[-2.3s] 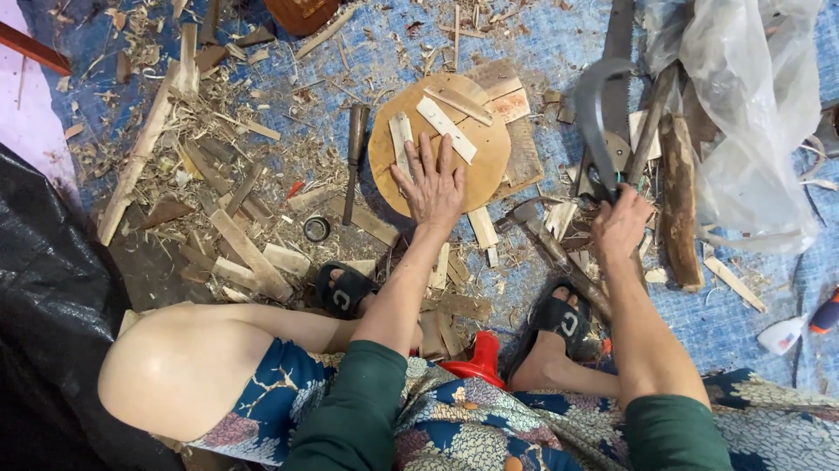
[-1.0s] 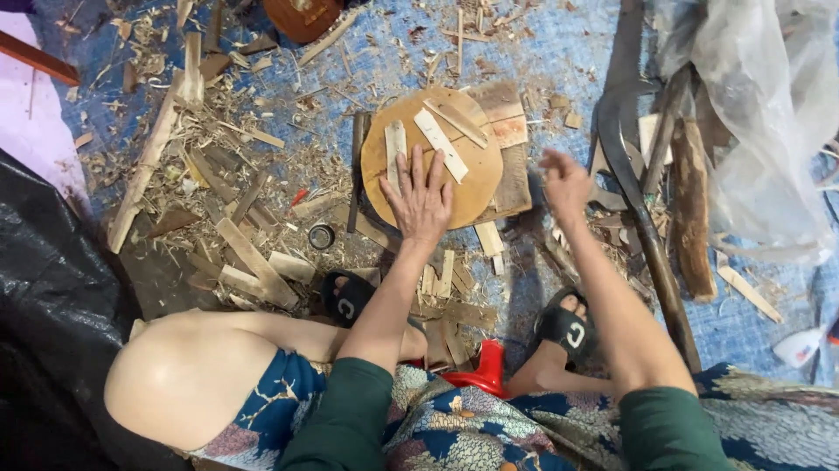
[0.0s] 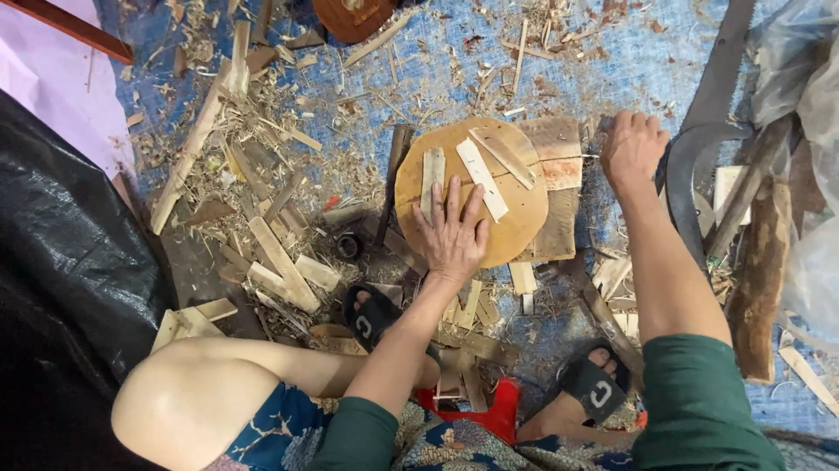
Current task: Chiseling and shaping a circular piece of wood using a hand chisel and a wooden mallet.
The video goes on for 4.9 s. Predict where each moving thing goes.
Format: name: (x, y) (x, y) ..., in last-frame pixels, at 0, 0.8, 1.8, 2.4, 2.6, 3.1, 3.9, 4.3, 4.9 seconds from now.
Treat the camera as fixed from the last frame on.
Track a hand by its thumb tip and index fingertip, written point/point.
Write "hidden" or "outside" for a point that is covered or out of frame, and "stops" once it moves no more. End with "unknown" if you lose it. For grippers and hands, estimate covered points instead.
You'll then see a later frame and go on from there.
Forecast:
round wooden disc with slats: (471, 192) (466, 191) (458, 192) (469, 194) (464, 198) (475, 182) (468, 172) (502, 151) (555, 139)
left hand: (484, 219)/(483, 186) (481, 218)/(478, 185) (472, 218)/(468, 186) (437, 199)/(400, 178) (421, 193)/(382, 175) (416, 186)/(388, 165) (433, 211)/(423, 195) (441, 219)/(430, 186) (446, 228)/(432, 189)
right hand: (617, 126)/(621, 124) (630, 125)/(632, 121) (640, 219)/(636, 212) (550, 209)/(553, 204) (528, 212)/(529, 209) (528, 215)/(534, 205) (464, 257)/(460, 263) (571, 222)/(576, 220) (540, 276)/(541, 276)

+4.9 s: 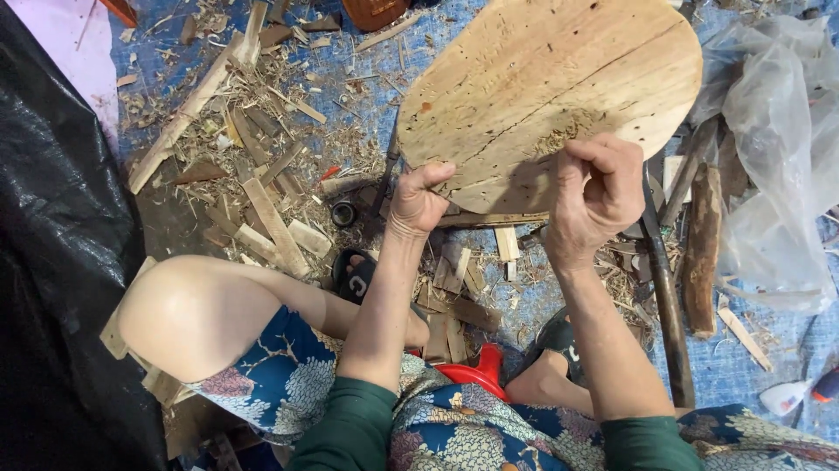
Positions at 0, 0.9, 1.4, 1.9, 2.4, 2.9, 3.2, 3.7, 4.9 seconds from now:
round wooden disc with slats: (548, 102) (514, 109) (500, 140) stops
claw hammer: (561, 262) (561, 262) (561, 262) (561, 262) (561, 262) (561, 262) (561, 262) (561, 262) (537, 175)
small metal nail: hidden (501, 146) (492, 157) (487, 160) (488, 159) hidden hidden hidden hidden
left hand: (445, 175)/(435, 139) (464, 157)/(451, 131) (462, 166)/(461, 156) (459, 167)/(466, 163) (453, 159)/(433, 145) (493, 161)/(489, 150) (481, 150)/(482, 148) (489, 156)/(481, 158) (485, 154)/(478, 163)
right hand: (566, 143)/(567, 143) (506, 146)/(513, 145) (498, 159)/(502, 153) (494, 161)/(497, 153) (493, 160)/(497, 149) (487, 147)/(488, 141) (482, 148)/(483, 135) (528, 140)/(536, 122) (511, 176)/(513, 157)

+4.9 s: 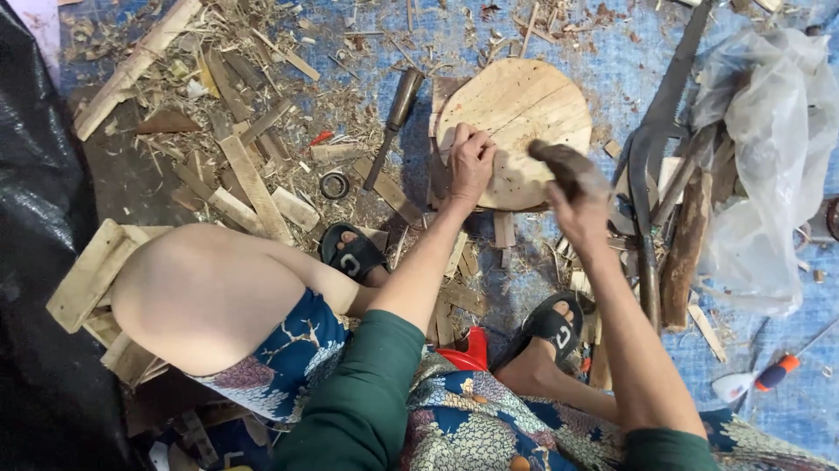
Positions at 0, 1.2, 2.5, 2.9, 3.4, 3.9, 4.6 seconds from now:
claw hammer: (569, 177) (533, 167) (530, 158) (533, 153) (532, 159) (520, 157) (535, 154)
right hand: (540, 174)/(542, 153) (515, 173)/(519, 155) (509, 157)/(509, 146) (514, 151)/(518, 156) (512, 154)/(516, 141) (503, 151)/(501, 134) (514, 148)/(518, 141)

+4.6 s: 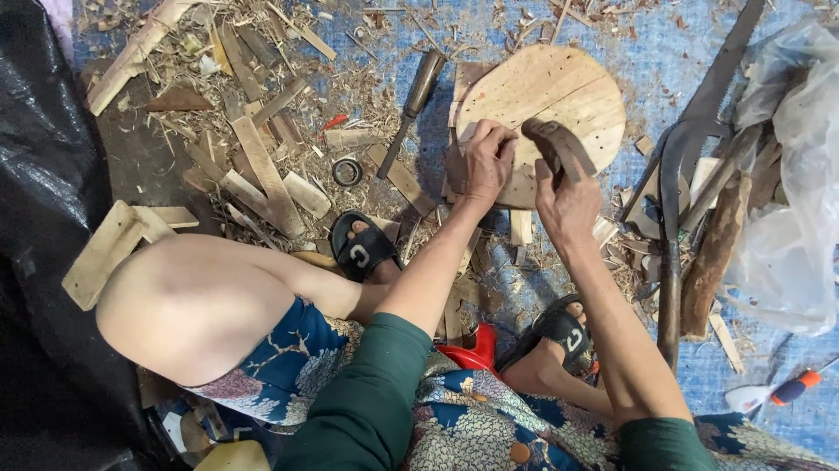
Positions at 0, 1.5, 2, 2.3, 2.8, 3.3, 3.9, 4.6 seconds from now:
claw hammer: (558, 154) (565, 155) (594, 139) (585, 147) (559, 162) (577, 154) (572, 159) (546, 165)
left hand: (517, 138)/(518, 139) (497, 129)/(503, 116) (514, 141)/(514, 123) (512, 137)/(517, 135) (522, 138)/(525, 136) (508, 132)/(510, 130) (515, 135)/(517, 134) (513, 136)/(519, 132)
right hand: (536, 147)/(540, 138) (542, 146)/(542, 127) (575, 139)/(583, 134) (560, 152)/(577, 145) (542, 164)/(550, 150) (556, 157)/(572, 150) (552, 162)/(565, 161) (530, 174)/(537, 156)

